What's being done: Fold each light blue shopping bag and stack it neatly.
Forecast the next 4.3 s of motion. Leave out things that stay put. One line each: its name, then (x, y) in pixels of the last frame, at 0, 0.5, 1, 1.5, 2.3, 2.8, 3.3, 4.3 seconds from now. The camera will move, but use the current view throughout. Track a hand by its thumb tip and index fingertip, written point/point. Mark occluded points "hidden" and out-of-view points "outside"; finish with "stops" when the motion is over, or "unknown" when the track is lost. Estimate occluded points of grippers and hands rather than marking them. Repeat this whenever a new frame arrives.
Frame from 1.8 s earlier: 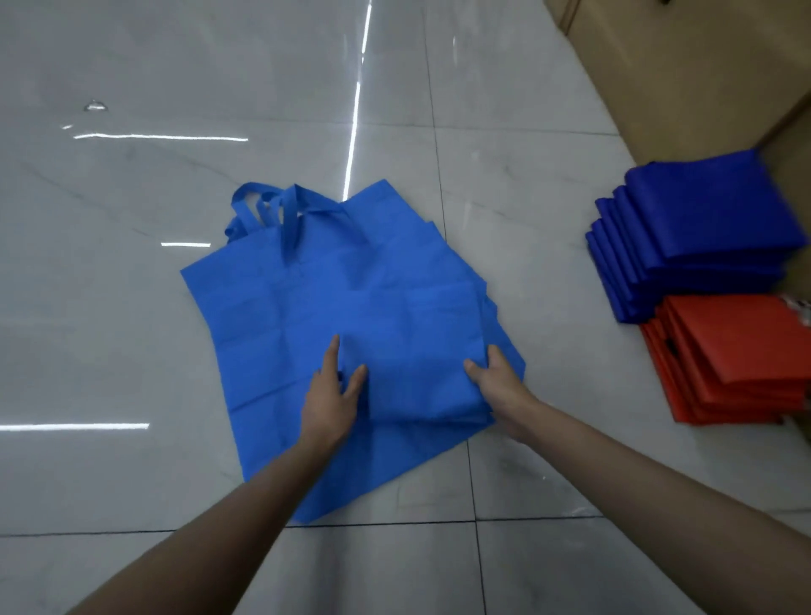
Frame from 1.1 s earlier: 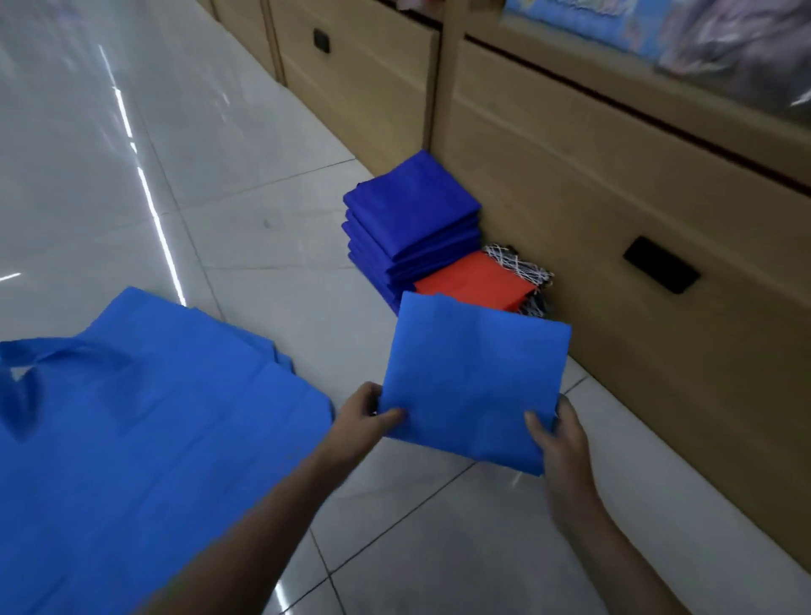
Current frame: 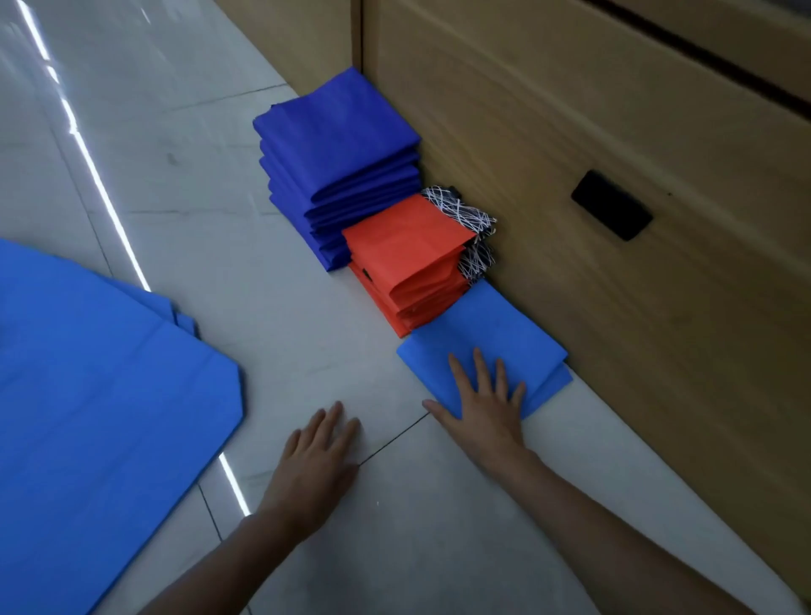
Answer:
light blue shopping bag: (89, 399) (89, 399) (127, 418) (194, 388) (183, 371) (138, 392) (179, 402) (196, 399)
left hand: (358, 451)/(352, 411) (158, 484)/(135, 442) (64, 595)/(69, 567) outside outside outside outside outside
right hand: (432, 396)/(452, 353) (268, 426)/(258, 410) (184, 479)/(172, 478) (149, 493)/(184, 468) (108, 531)/(85, 491) (123, 309)/(151, 330) (164, 305)/(201, 314) (47, 430)/(53, 385)

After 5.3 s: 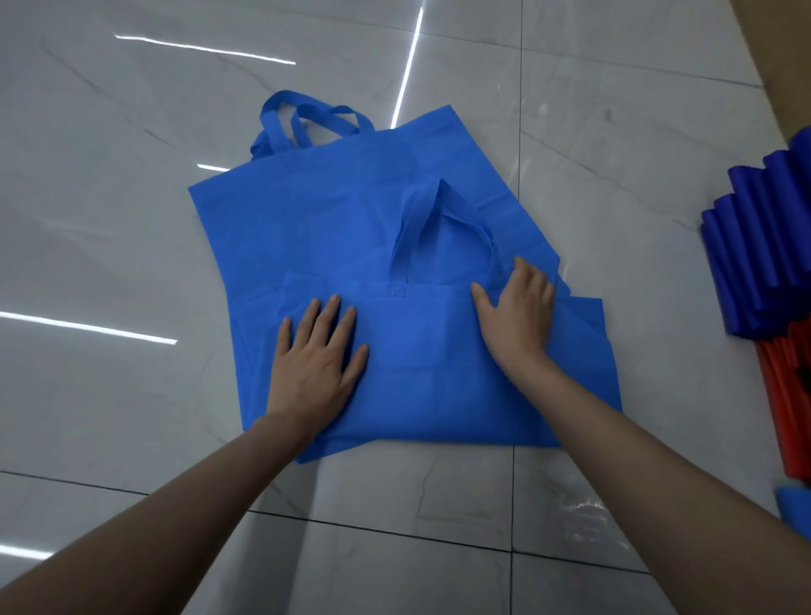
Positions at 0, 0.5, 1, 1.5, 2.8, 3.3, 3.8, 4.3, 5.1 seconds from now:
light blue shopping bag: (437, 361) (436, 360) (443, 343) (420, 359) (483, 304) (475, 295) (457, 341) (454, 353) (447, 401)
left hand: (364, 345)/(347, 311) (366, 344)/(348, 315) (377, 351)/(353, 298) (351, 344)/(310, 333) (404, 326)/(417, 279) (437, 273)/(402, 279) (419, 285)/(392, 269) (405, 317)/(377, 308) (421, 334)/(400, 320)
right hand: (479, 280)/(523, 254) (441, 199)/(434, 147) (489, 381)/(466, 348) (442, 417)/(454, 368) (531, 361)/(525, 407) (549, 313)/(544, 355) (451, 332)/(470, 297) (476, 399)/(486, 361) (515, 346)/(533, 338)

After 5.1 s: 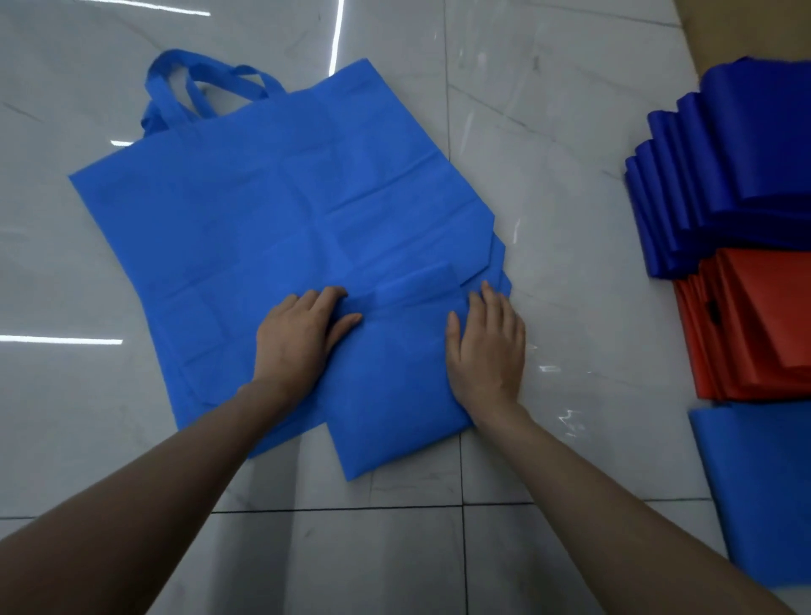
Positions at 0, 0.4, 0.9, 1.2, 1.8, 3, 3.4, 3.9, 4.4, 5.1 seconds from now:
light blue shopping bag: (403, 370) (417, 384) (566, 431) (676, 469) (747, 462) (745, 449) stops
light blue shopping bag: (285, 241) (285, 241) (285, 241) (285, 241) (285, 241) (285, 241) (285, 241) (310, 237) (328, 261) (301, 263)
left hand: (357, 311)/(337, 298) (398, 326)/(393, 315) (651, 373)/(637, 365) (718, 461)/(667, 425) (752, 459)/(719, 448) (386, 303)/(409, 274) (240, 353)/(255, 311) (209, 430)/(244, 339) (169, 324)/(189, 332) (95, 241)/(116, 266)
right hand: (455, 312)/(473, 301) (503, 349)/(508, 359) (721, 457)/(739, 442) outside (741, 532)/(785, 505) (526, 348)/(507, 330) (340, 345)/(336, 307) (314, 325)/(345, 345) (341, 359)/(347, 329) (446, 302)/(464, 334)

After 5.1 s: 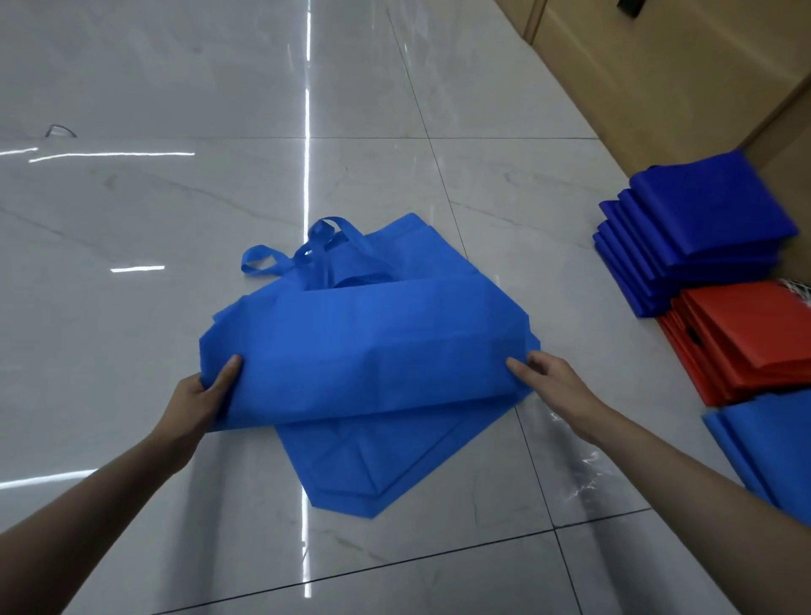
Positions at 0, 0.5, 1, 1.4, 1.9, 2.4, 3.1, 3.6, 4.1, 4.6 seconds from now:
light blue shopping bag: (370, 349) (412, 382) (428, 388) (405, 395) (410, 395) (414, 416) (408, 396) (411, 410) (386, 406) (434, 335)
left hand: (245, 355)/(250, 373) (305, 379)/(265, 387) (322, 388)/(304, 364) (326, 386)/(305, 360) (349, 334)/(331, 320) (344, 357)/(334, 348) (337, 369)/(325, 369) (391, 344)/(371, 359) (355, 361)/(355, 379) (380, 365)/(383, 346)
right hand: (505, 359)/(523, 381) (510, 389)/(534, 369) (332, 388)/(335, 368) (457, 357)/(454, 328) (415, 295)/(435, 284) (414, 280)/(419, 244) (446, 402)/(424, 400) (454, 426)/(428, 394) (453, 456)/(432, 399) (450, 368)/(467, 404)

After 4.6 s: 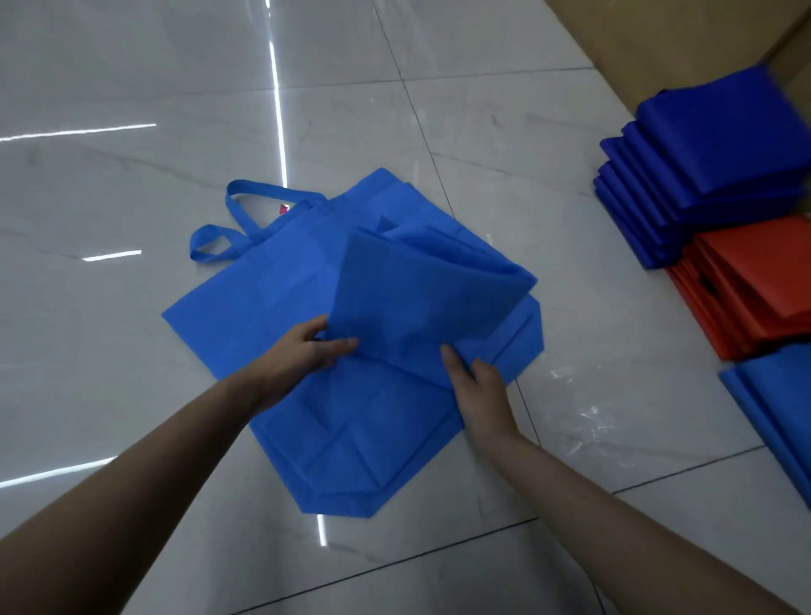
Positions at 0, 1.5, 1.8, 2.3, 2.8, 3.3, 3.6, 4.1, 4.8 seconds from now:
light blue shopping bag: (424, 304) (412, 337) (389, 367) (392, 357) (467, 302) (729, 424) outside outside outside
left hand: (361, 350)/(364, 327) (365, 335)/(337, 318) (354, 351)/(327, 320) (369, 359)/(331, 322) (407, 309)/(375, 286) (704, 435)/(668, 397) (808, 443)/(772, 415) outside/(783, 364) outside/(768, 343)
right hand: (441, 346)/(463, 385) (416, 339)/(423, 317) (386, 337)/(375, 309) (432, 322)/(464, 332) (543, 267)/(543, 294) outside outside outside outside

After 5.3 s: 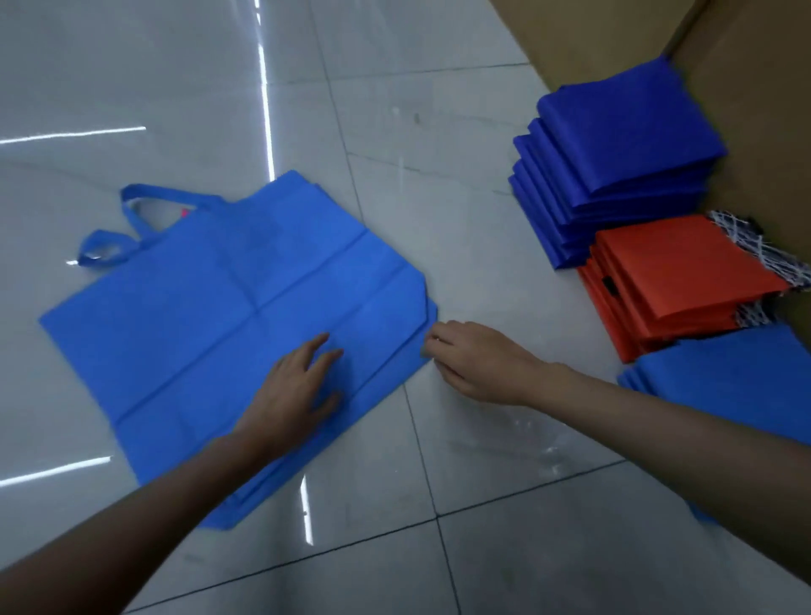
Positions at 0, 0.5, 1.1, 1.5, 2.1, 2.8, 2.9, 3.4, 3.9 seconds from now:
light blue shopping bag: (247, 323) (282, 322) (314, 307) (303, 303) (327, 326) (332, 343) (338, 345) (317, 365) (328, 382)
left hand: (340, 395)/(334, 369) (281, 430)/(279, 394) (117, 434)/(136, 434) (67, 398)/(105, 391) (106, 390)/(101, 420) (211, 375)/(201, 344) (198, 375)/(191, 347) (207, 373)/(176, 346) (217, 404)/(193, 386)
right hand: (441, 359)/(433, 356) (362, 402)/(353, 374) (357, 375)/(376, 367) (421, 314)/(417, 298) (428, 317)/(435, 332) (278, 347)/(276, 309) (216, 356)/(216, 321) (310, 332)/(305, 300) (319, 304)/(342, 283)

